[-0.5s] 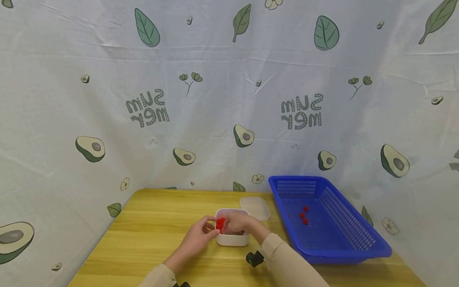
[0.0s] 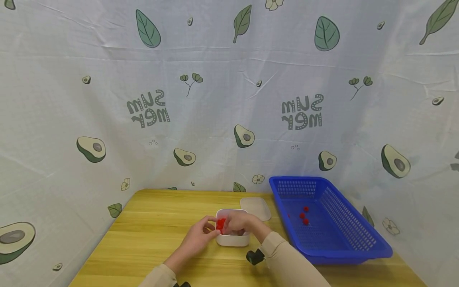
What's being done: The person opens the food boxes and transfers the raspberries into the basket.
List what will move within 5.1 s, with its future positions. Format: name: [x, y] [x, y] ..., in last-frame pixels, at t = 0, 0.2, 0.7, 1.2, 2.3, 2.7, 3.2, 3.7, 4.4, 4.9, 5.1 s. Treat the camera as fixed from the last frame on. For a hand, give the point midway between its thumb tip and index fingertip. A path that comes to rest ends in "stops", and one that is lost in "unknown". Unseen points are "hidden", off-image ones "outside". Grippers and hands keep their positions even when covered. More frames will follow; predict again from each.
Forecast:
red raspberry: hidden hidden [227, 226] [234, 214] [277, 197] [289, 199] [300, 204] [306, 210] [314, 215] stops
right hand: [232, 236] [232, 235] [235, 228] [242, 216] [286, 199] [298, 202] [313, 209] [324, 211] [322, 210] [301, 203] [295, 201]

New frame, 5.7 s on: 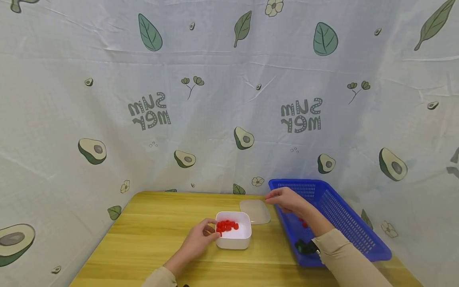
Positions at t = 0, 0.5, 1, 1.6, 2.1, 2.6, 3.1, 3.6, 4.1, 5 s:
right hand: [274, 202] [260, 206] [247, 212] [237, 220] [232, 226] [230, 234] [230, 235] stops

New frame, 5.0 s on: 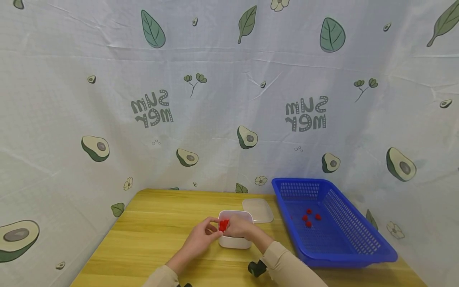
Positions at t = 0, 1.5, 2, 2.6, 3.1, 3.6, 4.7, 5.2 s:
red raspberry: hidden [246, 208] [269, 200] [292, 199] [304, 206] [310, 212] [314, 221] [314, 221]
right hand: [230, 237] [254, 211] [277, 203] [304, 204] [320, 208] [325, 214] [309, 209] [291, 203]

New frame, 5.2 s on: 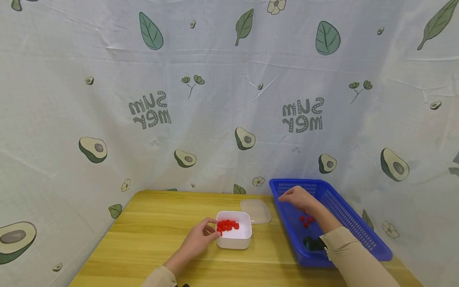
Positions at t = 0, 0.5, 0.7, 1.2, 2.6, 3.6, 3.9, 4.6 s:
right hand: [289, 203] [276, 203] [272, 204] [258, 206] [233, 221] [230, 232] stops

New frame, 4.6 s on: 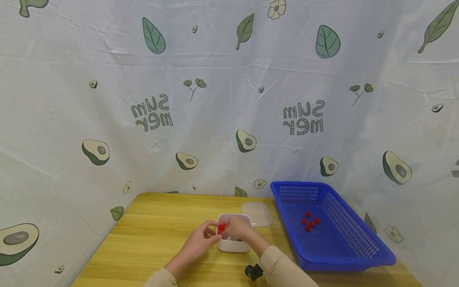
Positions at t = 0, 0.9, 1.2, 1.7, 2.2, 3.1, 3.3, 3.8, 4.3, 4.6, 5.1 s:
red raspberry: hidden hidden hidden hidden hidden [228, 221] [234, 218] [247, 212] [261, 206] [270, 205] [285, 204]
right hand: [229, 237] [227, 238] [227, 237] [228, 238] [231, 238] [237, 224] [241, 221] [254, 214] [269, 210] [278, 209] [293, 208]

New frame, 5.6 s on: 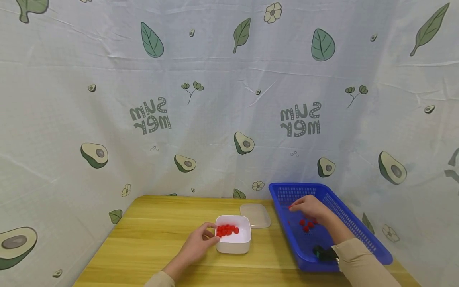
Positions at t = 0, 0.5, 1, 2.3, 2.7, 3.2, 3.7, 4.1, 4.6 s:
red raspberry: [290, 208] [299, 210] [306, 214] [308, 244] stops
right hand: [299, 212] [309, 214] [317, 219] [293, 206] [277, 207] [260, 214] [246, 222] [239, 233] [235, 243]

